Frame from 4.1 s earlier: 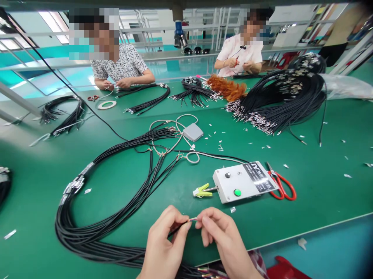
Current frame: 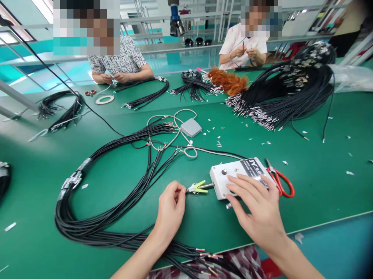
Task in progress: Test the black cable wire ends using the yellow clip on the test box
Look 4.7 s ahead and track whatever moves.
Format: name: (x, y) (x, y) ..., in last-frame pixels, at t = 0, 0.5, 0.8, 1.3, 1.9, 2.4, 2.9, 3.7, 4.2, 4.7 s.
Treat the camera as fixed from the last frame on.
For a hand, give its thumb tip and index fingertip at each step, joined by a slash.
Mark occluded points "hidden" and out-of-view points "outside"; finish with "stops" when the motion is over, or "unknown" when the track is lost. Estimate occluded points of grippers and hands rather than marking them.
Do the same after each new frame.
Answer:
right hand: (228, 192)/(225, 187) (200, 192)/(197, 180) (203, 183)/(203, 188) (202, 185)/(203, 187) (238, 203)/(235, 200) (231, 198)/(231, 198) (221, 196)/(218, 192) (206, 183)/(204, 188) stops

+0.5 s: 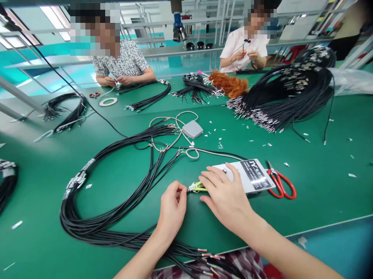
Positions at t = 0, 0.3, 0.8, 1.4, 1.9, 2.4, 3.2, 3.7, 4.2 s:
right hand: (202, 192)/(199, 181) (205, 184)/(205, 189) (204, 186)/(204, 188) (240, 204)/(237, 201) (233, 198)/(233, 198) (223, 197)/(220, 192) (208, 184)/(206, 189) stops

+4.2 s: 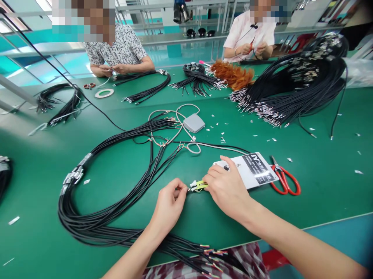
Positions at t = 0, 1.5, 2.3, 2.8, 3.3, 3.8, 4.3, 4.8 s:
black cable with stripped wire ends: (186, 190) (173, 199) (183, 234) stops
left hand: (189, 188)/(186, 195) (176, 195)/(170, 203) (186, 225)/(179, 238) (186, 195)/(182, 208) (191, 183)/(199, 180) (193, 182)/(199, 186) (189, 176)/(198, 181) (195, 179)/(197, 185)
right hand: (211, 181)/(208, 187) (211, 183)/(206, 188) (196, 229)/(194, 240) (207, 184)/(207, 179) (208, 182)/(208, 183) (209, 182)/(206, 182) (207, 174)/(203, 178) (207, 175)/(204, 179)

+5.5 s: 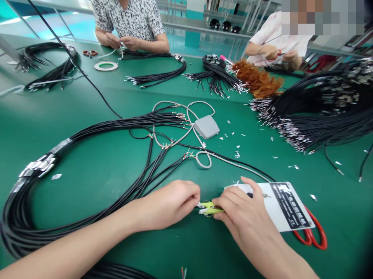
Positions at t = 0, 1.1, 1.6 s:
small white clip pad: (200, 205) (198, 211) (190, 216)
left hand: (196, 200)/(194, 212) (196, 215)/(195, 220) (195, 218)/(191, 221)
right hand: (218, 205)/(215, 209) (220, 206)/(214, 210) (216, 213)/(214, 210)

